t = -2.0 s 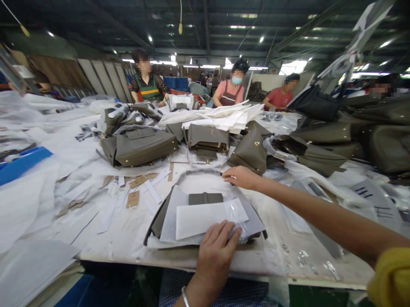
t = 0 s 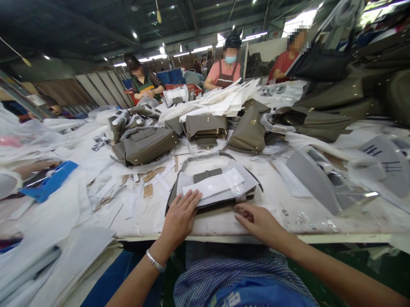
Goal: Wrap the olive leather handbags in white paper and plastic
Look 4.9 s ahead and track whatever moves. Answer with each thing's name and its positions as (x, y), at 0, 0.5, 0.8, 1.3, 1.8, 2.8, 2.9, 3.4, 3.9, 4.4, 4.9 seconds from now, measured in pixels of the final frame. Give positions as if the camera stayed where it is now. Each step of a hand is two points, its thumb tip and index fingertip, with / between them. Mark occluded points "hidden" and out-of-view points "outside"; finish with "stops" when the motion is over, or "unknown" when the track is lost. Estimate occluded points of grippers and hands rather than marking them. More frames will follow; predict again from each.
olive handbag wrapped in white paper: (213, 186) (209, 175) (203, 173) (198, 172) (196, 165) (226, 191) (226, 190) (225, 188) (229, 188) (229, 190) (227, 192)
left hand: (195, 208)/(202, 194) (192, 205)/(189, 189) (190, 199)/(183, 185) (188, 198)/(178, 185) (188, 193)/(178, 180) (226, 215)/(231, 202) (225, 215)/(230, 202) (225, 215)/(229, 201) (224, 215)/(224, 203) (221, 215)/(222, 201) (223, 217)/(228, 203)
right hand: (238, 214)/(233, 209) (237, 206)/(232, 194) (269, 202)/(265, 197) (232, 206)/(231, 188) (205, 201)/(199, 194) (192, 163)/(195, 165) (194, 167)/(198, 169) (206, 188)/(204, 187) (227, 199)/(217, 202) (235, 215)/(222, 215) (218, 178)/(215, 176)

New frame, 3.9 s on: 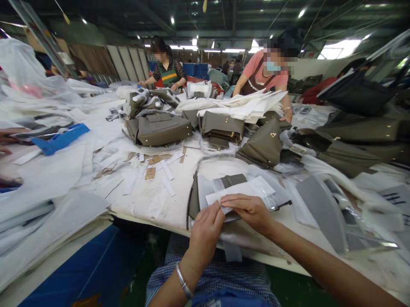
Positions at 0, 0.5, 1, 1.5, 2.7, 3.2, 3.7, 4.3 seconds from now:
right hand: (231, 205)/(221, 205) (236, 223)/(224, 220) (224, 181)/(221, 178) (211, 182)/(215, 187) (211, 190)/(209, 188) (243, 248)/(232, 237) (240, 243)/(233, 243) (239, 239)/(227, 236)

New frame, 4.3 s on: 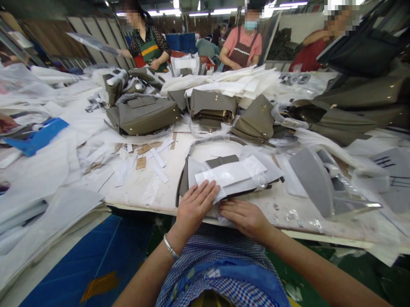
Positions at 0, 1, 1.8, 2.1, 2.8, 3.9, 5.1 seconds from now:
olive handbag wrapped in white paper: (228, 175) (227, 176) (222, 176) (224, 175) hidden (221, 177) (217, 178)
strip of clear tape: hidden hidden hidden hidden hidden (377, 220) (233, 197)
right hand: (231, 216)/(219, 214) (227, 210)/(217, 211) (208, 179)/(211, 179) (217, 174)/(212, 171) (341, 169)/(342, 180) (376, 216)/(372, 222) (233, 204)/(237, 199)

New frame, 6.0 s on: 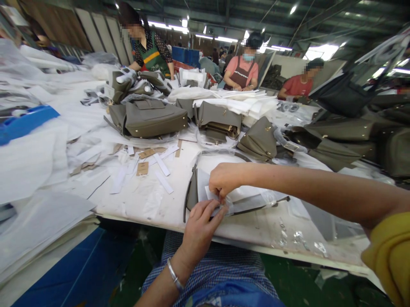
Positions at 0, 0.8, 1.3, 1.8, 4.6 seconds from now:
olive handbag wrapped in white paper: (229, 193) (230, 190) (228, 191) (227, 192) (227, 155)
strip of clear tape: (225, 203) (221, 197) (220, 194) hidden hidden
left hand: (218, 217)/(227, 206) (219, 217)/(227, 206) (222, 219)/(229, 206) (221, 227)/(230, 221) (202, 110)/(203, 134)
right hand: (222, 200)/(219, 196) (212, 186)/(214, 177) (214, 191)/(205, 174) (208, 176)/(206, 176) (264, 120)/(260, 115)

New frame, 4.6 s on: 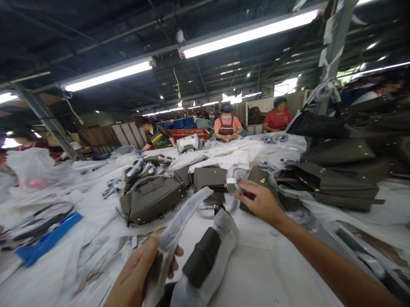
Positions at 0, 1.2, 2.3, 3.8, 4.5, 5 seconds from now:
olive handbag wrapped in white paper: (202, 260) outside (205, 295) (217, 301) outside outside
brown cardboard strip: hidden hidden hidden (266, 274) (213, 250) (210, 256)
left hand: (161, 240)/(175, 245) (195, 220)/(190, 218) unknown
right hand: (237, 195)/(234, 188) (187, 259)/(190, 254) (180, 267)/(183, 252) (254, 260)/(245, 242) (204, 252)/(203, 253) (211, 255)/(195, 262)

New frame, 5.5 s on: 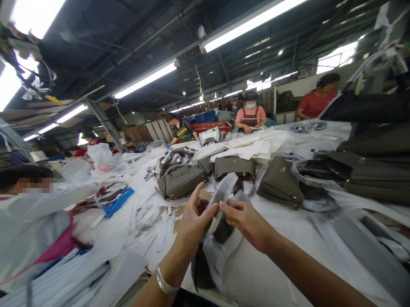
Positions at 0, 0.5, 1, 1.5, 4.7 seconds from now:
olive handbag wrapped in white paper: (217, 242) (217, 245) (220, 248) (226, 243) hidden
brown cardboard strip: (218, 205) (226, 211) (218, 207) (223, 211) hidden
left hand: (217, 202)/(204, 183) (212, 204)/(209, 192) (223, 211)/(211, 192) (222, 213)/(220, 204) unknown
right hand: (223, 201)/(215, 209) (240, 203)/(224, 206) (227, 214)/(220, 206) (227, 213)/(223, 210) outside

